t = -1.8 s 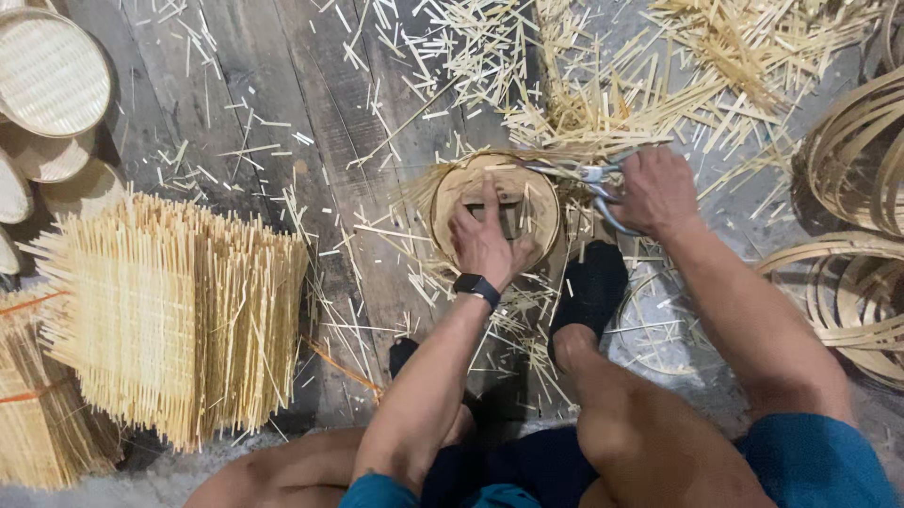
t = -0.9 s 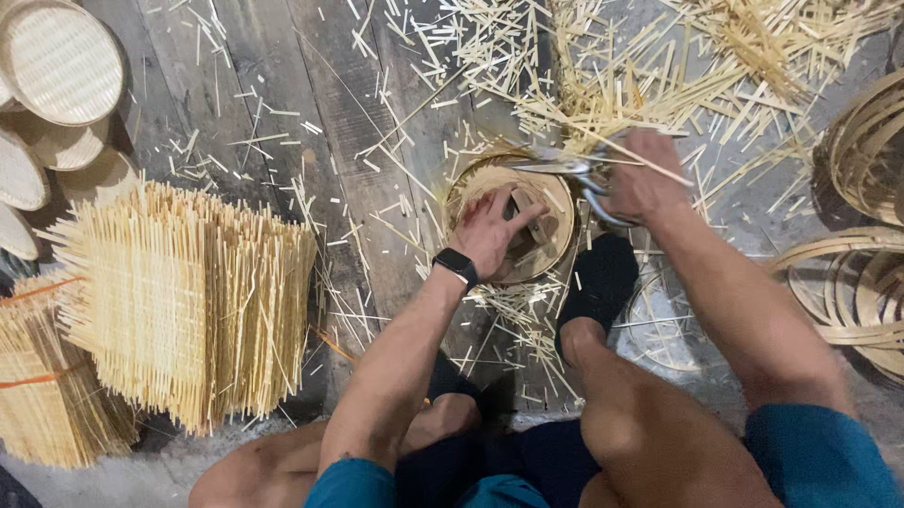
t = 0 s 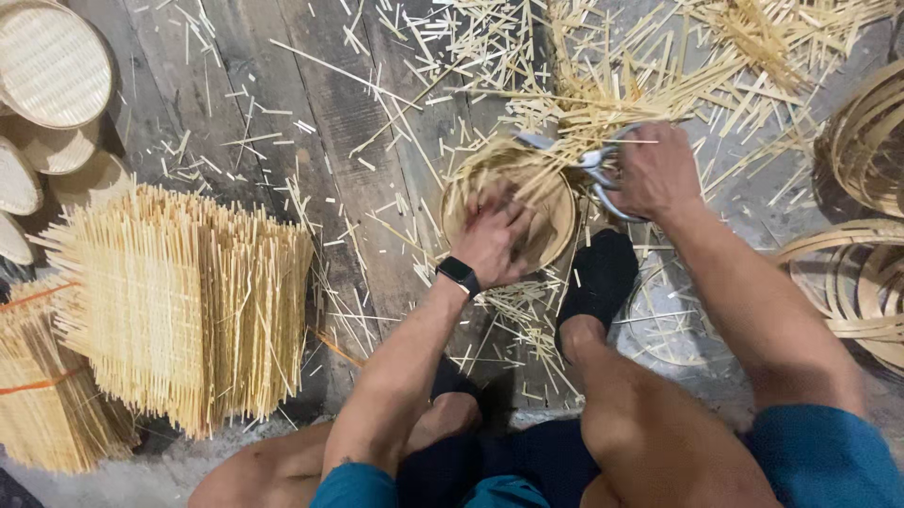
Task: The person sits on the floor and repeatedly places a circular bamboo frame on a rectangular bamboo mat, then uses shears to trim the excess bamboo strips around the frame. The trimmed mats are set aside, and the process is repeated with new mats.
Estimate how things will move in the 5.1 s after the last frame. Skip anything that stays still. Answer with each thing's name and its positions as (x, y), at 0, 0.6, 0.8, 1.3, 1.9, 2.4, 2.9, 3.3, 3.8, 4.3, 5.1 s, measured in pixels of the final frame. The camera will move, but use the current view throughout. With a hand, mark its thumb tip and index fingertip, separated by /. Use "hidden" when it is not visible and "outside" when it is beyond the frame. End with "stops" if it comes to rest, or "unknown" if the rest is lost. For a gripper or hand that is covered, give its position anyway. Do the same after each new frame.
metal shears: (588, 161) (576, 163) (597, 168) (598, 174) (586, 175) (662, 162) (727, 93) (687, 137) (680, 142) stops
round wooden mold with handle: (511, 212) (506, 210) (500, 209) (497, 213) (504, 224) (499, 227) (501, 228) (510, 236) (510, 236) (510, 236) (502, 209)
round woven bamboo tray: (508, 209) (505, 209) (499, 207) (496, 212) (502, 224) (497, 227) (500, 227) (506, 229) (514, 235) (510, 236) (503, 208)
left hand: (525, 266)/(531, 205) (535, 214)/(461, 185) (530, 222)/(449, 182) (512, 232)/(463, 173) (500, 251)/(505, 180) (498, 257)/(511, 190) (500, 256)/(514, 190) (494, 174)/(484, 159) (523, 179)/(519, 168) (456, 223)/(451, 221) (472, 249)/(478, 251)
right hand: (606, 187)/(633, 148) (595, 182)/(624, 152) (620, 184)/(644, 164) (616, 179)/(637, 155) (613, 180)/(627, 165) (654, 193)/(680, 196) (697, 96)/(729, 114) (673, 185)/(718, 158) (560, 215)/(567, 219) (566, 221)/(572, 216) (553, 235)/(554, 239)

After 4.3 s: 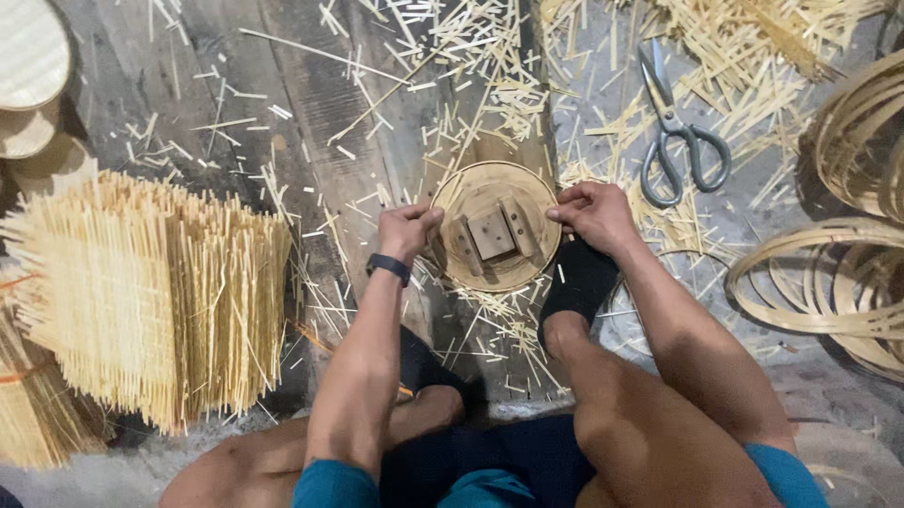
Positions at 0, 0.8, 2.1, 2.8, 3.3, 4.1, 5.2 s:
round wooden mold with handle: (493, 231) (486, 199) (515, 183) (598, 219) (552, 213) (468, 172) hidden
round woven bamboo tray: (494, 227) (480, 204) (469, 181) (384, 82) hidden hidden hidden
woven bamboo mat: hidden hidden hidden hidden hidden (122, 284) (450, 176)
left hand: (439, 214)/(434, 211) (456, 240)/(462, 242) (475, 188)/(466, 160) (320, 81)/(323, 79) (493, 169)/(506, 198) (191, 286)/(108, 260) (427, 216)/(405, 192)
right hand: (552, 212)/(558, 206) (538, 226)/(539, 230) (506, 219)/(554, 172) (625, 243)/(619, 200) (585, 237)/(567, 195) (565, 192)/(552, 195) (522, 187)/(523, 169)

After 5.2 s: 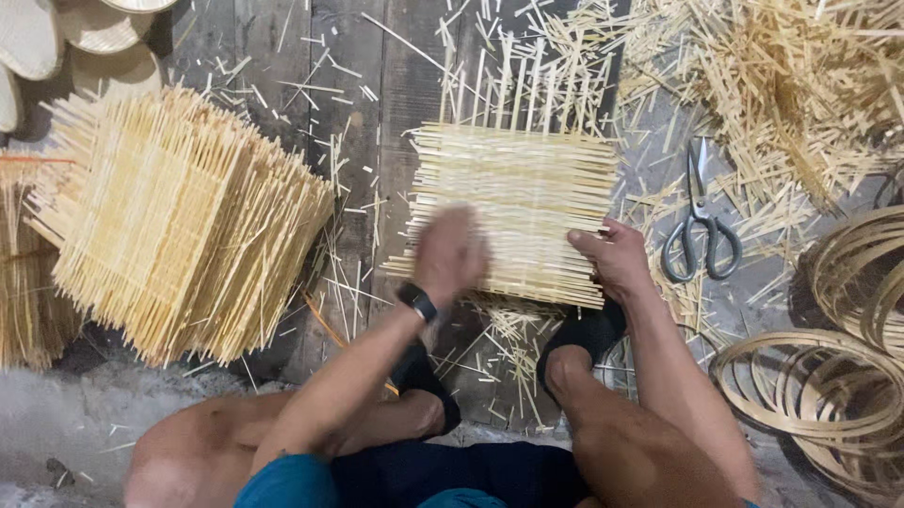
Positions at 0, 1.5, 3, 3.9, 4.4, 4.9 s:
woven bamboo mat: (511, 209) (521, 216) (521, 216) (521, 216) (521, 216) (533, 208)
circular bamboo frame: hidden outside (518, 212) (523, 211) (524, 211) (526, 219)
left hand: (480, 237)/(469, 210) (478, 198)/(452, 172) (453, 208)/(450, 192) (461, 209)/(452, 201) (462, 210)/(453, 200) (514, 176)/(512, 157)
right hand: (571, 237)/(573, 222) outside (585, 212)/(593, 194) (593, 214)/(600, 205) (594, 218)/(600, 207) (485, 286)/(491, 235)

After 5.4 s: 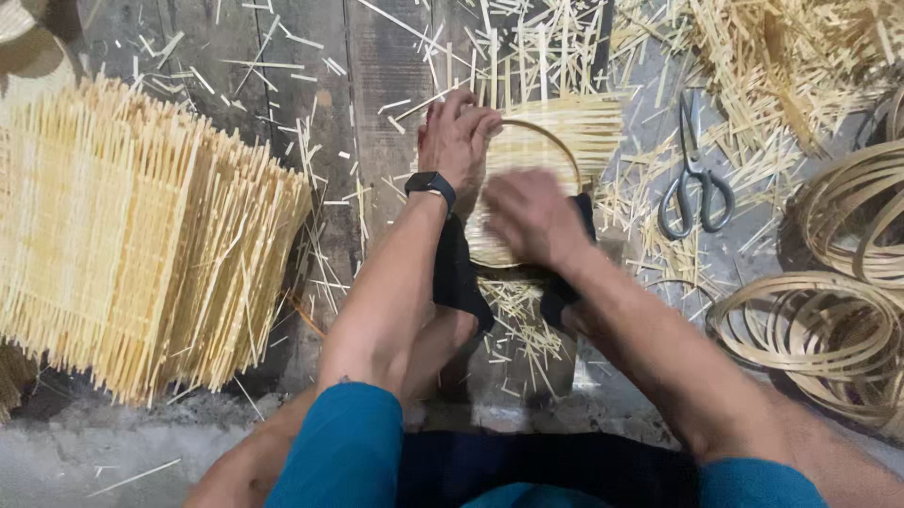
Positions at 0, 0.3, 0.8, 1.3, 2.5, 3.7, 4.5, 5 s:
metal shears: (692, 169) (692, 169) (692, 169) (692, 169) (677, 189) (603, 223) (601, 218) (600, 202)
round wooden mold with handle: hidden hidden hidden hidden (507, 228) (520, 207) (527, 222) (535, 225)
woven bamboo mat: (520, 181) (506, 199) (497, 203) (498, 202) (507, 228) (520, 202) (527, 217) (534, 221)
circular bamboo frame: (516, 192) (506, 196) (496, 203) (498, 199) (507, 229) (520, 207) (527, 222) (534, 224)
left hand: (492, 117)/(491, 110) (488, 117)/(484, 122) (482, 119)/(470, 127) (435, 162)/(423, 164) (467, 286)/(486, 276) (541, 245)/(509, 174) (523, 267)/(545, 188) (544, 251)/(516, 177)
right hand: (491, 216)/(491, 187) (521, 121)/(521, 127) (526, 115)/(522, 123) (441, 142)/(480, 136) (665, 228)/(696, 211) (594, 241)/(624, 236) (600, 223)/(627, 199) (620, 218)/(633, 203)

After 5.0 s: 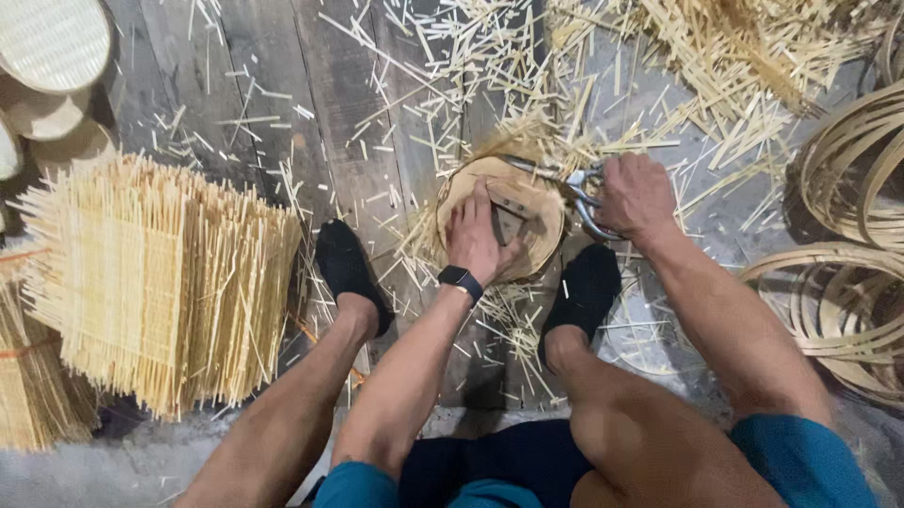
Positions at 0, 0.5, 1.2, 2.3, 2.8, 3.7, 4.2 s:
metal shears: (576, 182) (591, 183) (575, 173) (584, 179) (578, 182) (619, 165) (672, 171)
round wooden mold with handle: (501, 216) (495, 221) (502, 220) (484, 215) (482, 219) (489, 219) (497, 243)
woven bamboo mat: (500, 213) (495, 218) (503, 217) (485, 214) (482, 219) (490, 216) (497, 236)
left hand: (518, 240)/(474, 173) (504, 253)/(513, 189) (523, 252)/(466, 188) (516, 247)/(454, 190) (477, 247)/(472, 188) (505, 228)/(451, 177) (500, 180)/(498, 179)
right hand: (604, 194)/(617, 176) (603, 196)/(627, 177) (587, 180)/(613, 170) (607, 195)/(620, 172) (594, 191)/(619, 176) (607, 173)/(638, 176) (542, 224)/(552, 217)

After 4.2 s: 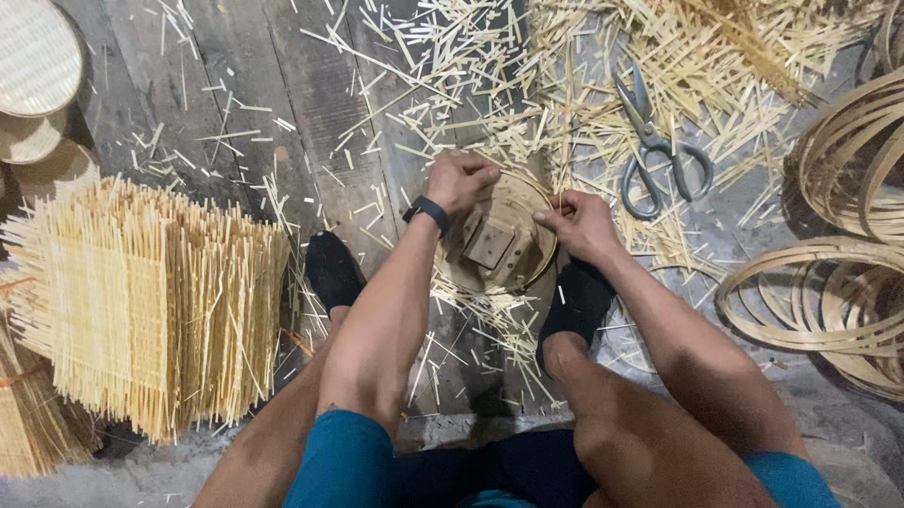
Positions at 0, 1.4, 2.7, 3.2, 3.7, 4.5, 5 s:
round wooden mold with handle: (493, 240) (482, 203) (528, 276) (588, 283) (644, 290) (444, 225) (388, 244)
woven bamboo mat: (493, 233) (481, 204) (526, 234) (463, 186) outside outside outside
circular bamboo frame: (493, 230) (481, 204) (526, 234) (463, 186) outside outside outside
woven bamboo mat: (106, 310) (106, 310) (106, 310) (106, 310) (106, 310) (106, 310) (74, 376)
left hand: (494, 175)/(492, 173) (462, 251)/(466, 246) (490, 239)/(491, 206) (417, 213)/(425, 210) (309, 42)/(319, 31) (417, 197)/(416, 186) (222, 302)/(183, 296)
right hand: (539, 219)/(549, 211) (536, 232)/(535, 232) (554, 251)/(522, 237) (660, 276)/(612, 264) (714, 297)/(673, 257) (540, 211)/(526, 209) (574, 221)/(568, 217)

